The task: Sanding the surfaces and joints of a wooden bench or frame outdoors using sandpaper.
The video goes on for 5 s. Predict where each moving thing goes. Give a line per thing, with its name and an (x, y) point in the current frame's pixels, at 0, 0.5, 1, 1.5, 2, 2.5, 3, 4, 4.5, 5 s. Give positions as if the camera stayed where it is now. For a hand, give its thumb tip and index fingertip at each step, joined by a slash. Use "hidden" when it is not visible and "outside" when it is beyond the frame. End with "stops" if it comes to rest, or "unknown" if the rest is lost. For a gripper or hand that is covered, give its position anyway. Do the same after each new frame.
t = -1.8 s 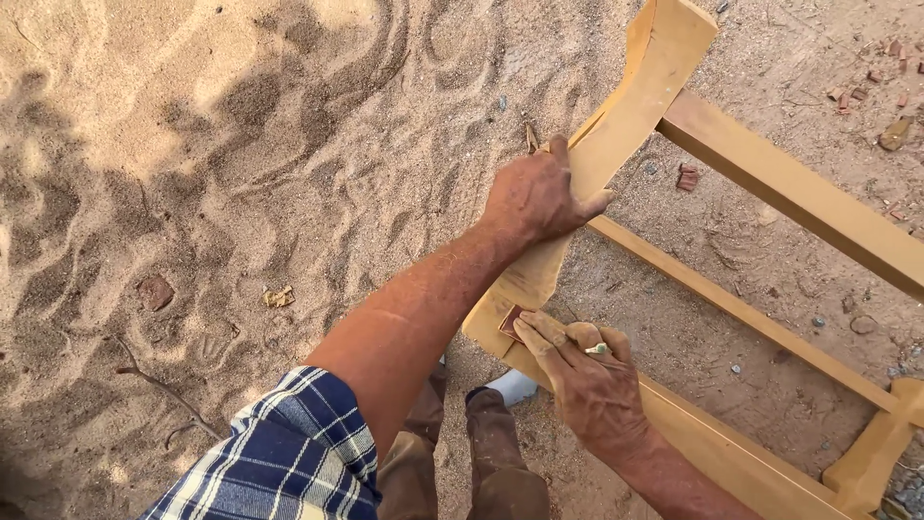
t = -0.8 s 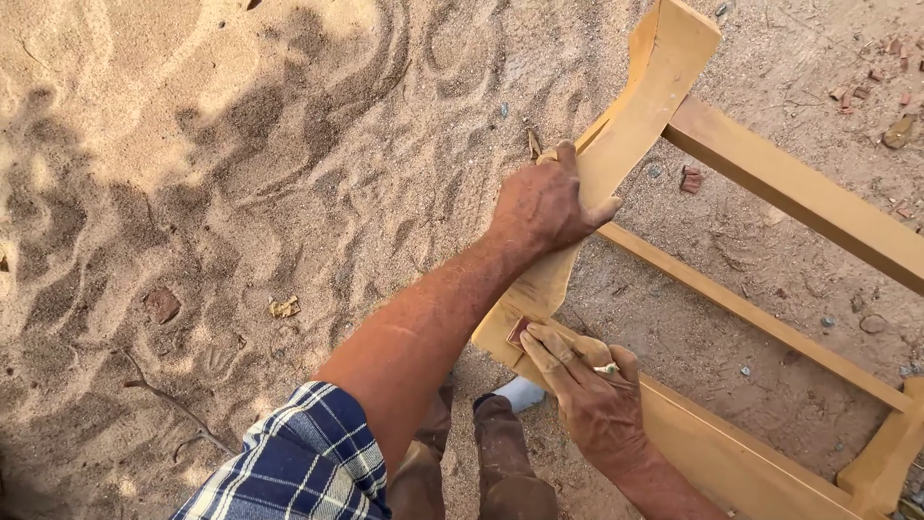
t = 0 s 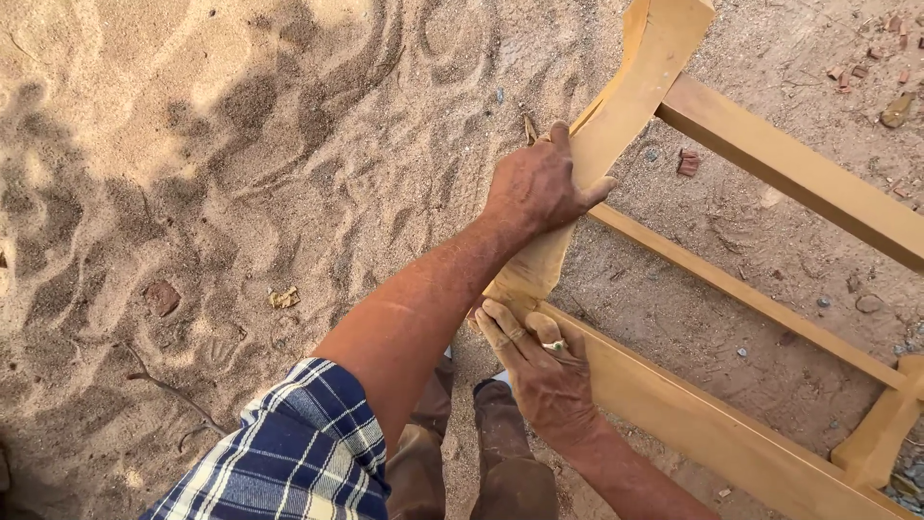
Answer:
folded red sandpaper: (475, 309) (497, 338) (499, 342) (500, 347) (472, 309) (511, 314) hidden hidden (505, 308) hidden
left hand: (612, 185)/(551, 138) (610, 180)/(551, 132) (613, 181)/(553, 132) (611, 178)/(551, 121) (610, 183)/(551, 128) (611, 180)/(550, 130) (609, 183)/(551, 135) (604, 175)/(545, 121) stops
right hand: (524, 363)/(497, 321) (519, 371)/(497, 335) (509, 367)/(486, 330) (519, 380)/(495, 343) (512, 358)/(494, 321) (537, 346)/(510, 307) (529, 339)/(501, 300) (525, 339)/(499, 296) (529, 339)/(501, 300) (524, 333)/(495, 293)

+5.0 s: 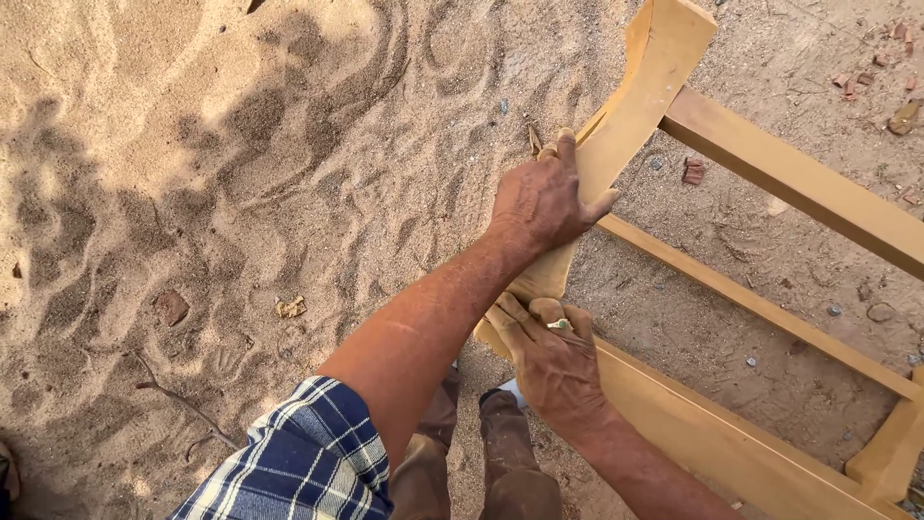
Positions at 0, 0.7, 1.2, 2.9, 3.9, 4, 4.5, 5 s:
folded red sandpaper: hidden hidden (520, 326) hidden outside outside (541, 519) (561, 459)
left hand: (614, 196)/(557, 138) (614, 196)/(556, 135) (611, 196)/(556, 135) (533, 300)/(500, 288) outside/(633, 465) outside/(618, 502) (550, 464)/(550, 447) (563, 408)/(555, 405)

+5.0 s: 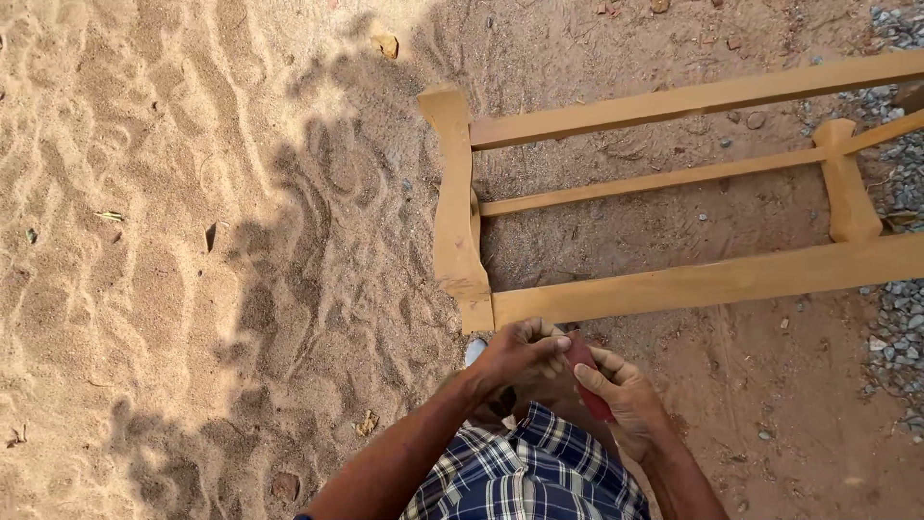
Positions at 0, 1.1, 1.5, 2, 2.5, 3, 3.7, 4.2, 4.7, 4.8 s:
folded red sandpaper: (588, 378) (478, 364) (460, 341) (458, 347) (483, 336) (456, 343) (460, 343) (555, 422) (485, 395) (493, 403)
left hand: (563, 345)/(562, 348) (508, 298)/(492, 282) (503, 297)/(489, 278) (504, 296)/(490, 278) (500, 297)/(491, 275) (503, 294)/(495, 272) (502, 295)/(493, 275) stops
right hand: (580, 373)/(574, 359) (472, 347)/(476, 347) (450, 331)/(478, 334) (458, 344)/(472, 340) (459, 337)/(480, 334) (465, 334)/(482, 332) (470, 339)/(480, 335) (577, 427)/(579, 415) (505, 387)/(510, 377) (513, 396)/(519, 388)

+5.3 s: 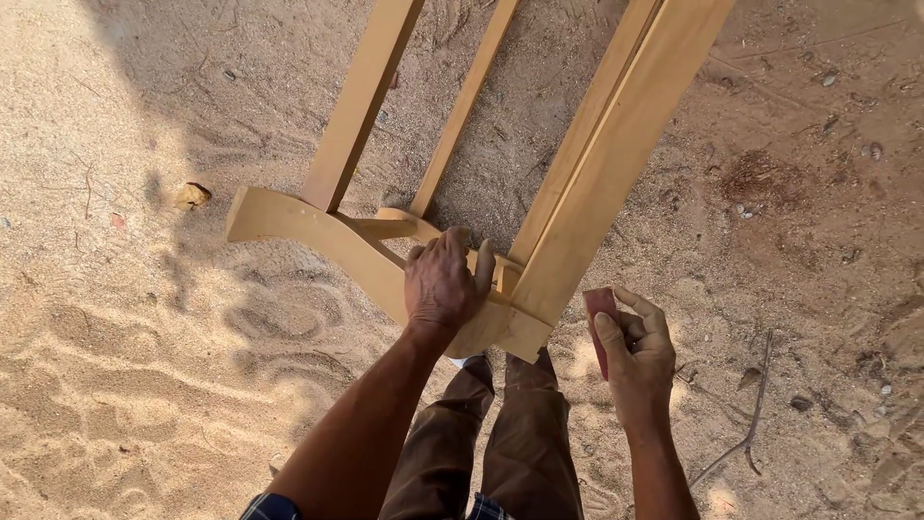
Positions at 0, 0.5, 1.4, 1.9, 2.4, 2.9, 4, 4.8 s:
folded red sandpaper: (602, 324) (599, 311) (517, 279) (585, 150) (574, 163) (525, 256) (593, 164) (607, 178)
right hand: (599, 318)/(612, 294) (591, 313)/(592, 295) (527, 267)/(529, 252) (556, 199)/(564, 188) (557, 185)/(571, 179) (541, 226)/(552, 215) (572, 192)/(584, 186) (588, 206)/(596, 202)

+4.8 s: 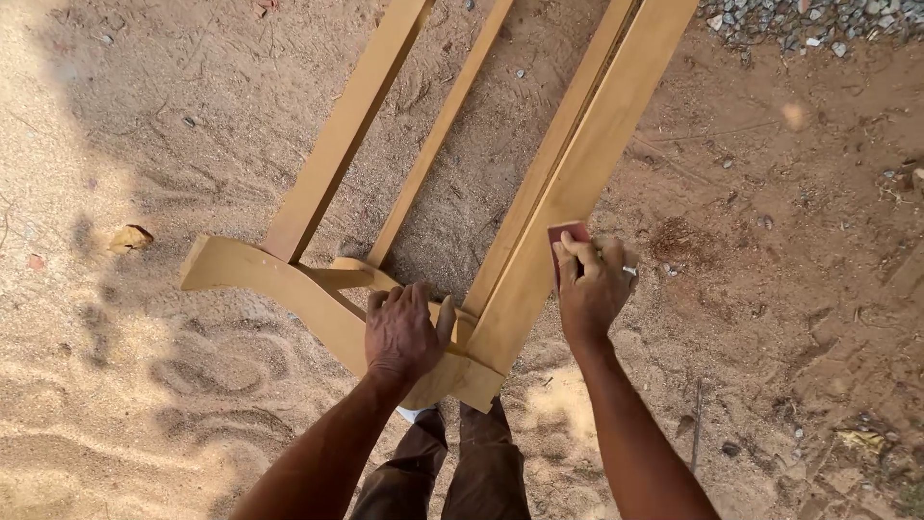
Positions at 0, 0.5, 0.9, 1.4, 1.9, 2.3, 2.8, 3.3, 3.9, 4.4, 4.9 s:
folded red sandpaper: (567, 243) (528, 334) (528, 327) (540, 325) (583, 236) (530, 264) (555, 229) (502, 347) (476, 336) (494, 344) (486, 328)
left hand: (452, 306)/(429, 295) (452, 302)/(429, 298) (450, 303)/(428, 294) (452, 307)/(429, 295) (448, 309)/(429, 300) (451, 303)/(428, 297) (455, 302)/(434, 291) (457, 298)/(433, 287) (457, 295)/(434, 287) (442, 280)/(418, 274) (442, 273)/(411, 269)
right hand: (552, 267)/(558, 264) (532, 313)/(539, 309) (541, 304)/(547, 303) (543, 310)/(550, 305) (561, 252)/(569, 252) (519, 275)/(529, 270) (538, 265)/(548, 265) (495, 351)/(494, 342) (496, 356)/(486, 345) (491, 347)/(486, 337) (493, 343)/(492, 335)

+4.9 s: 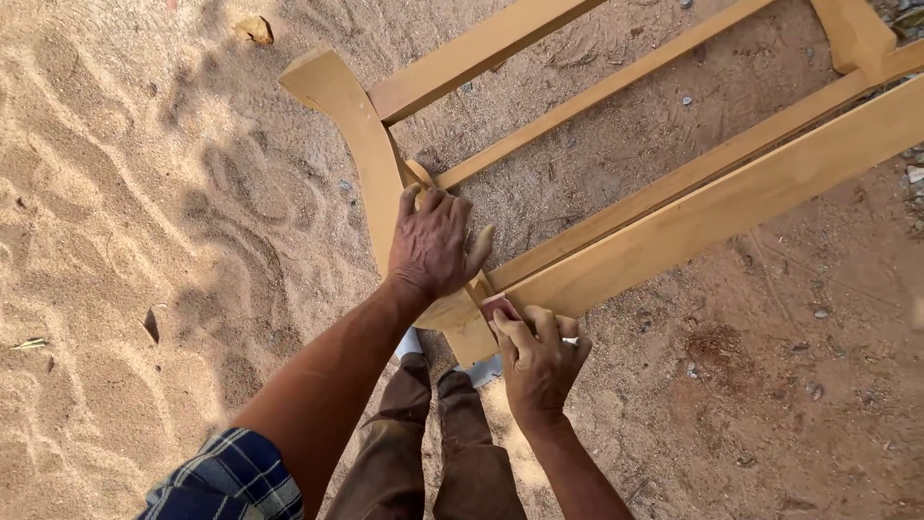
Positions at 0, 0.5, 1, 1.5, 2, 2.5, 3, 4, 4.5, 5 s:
folded red sandpaper: (500, 311) (507, 320) (563, 295) (669, 247) (673, 213) (592, 233) (503, 276) (580, 249) (666, 229) (646, 233)
left hand: (491, 235)/(464, 214) (489, 229)/(463, 204) (486, 231)/(461, 203) (478, 238)/(457, 211) (468, 242)/(446, 216) (462, 247)/(442, 219) (459, 249)/(441, 219) (448, 261)/(432, 236) (449, 270)/(436, 241) (534, 299)/(554, 261)
right hand: (497, 328)/(501, 320) (536, 305)/(546, 301) (568, 305)/(577, 303) (614, 269)/(625, 271) (626, 231)/(635, 238) (589, 245)/(600, 252) (535, 272)/(548, 272) (555, 266)/(573, 261) (614, 243)/(624, 247) (613, 249)/(617, 255)

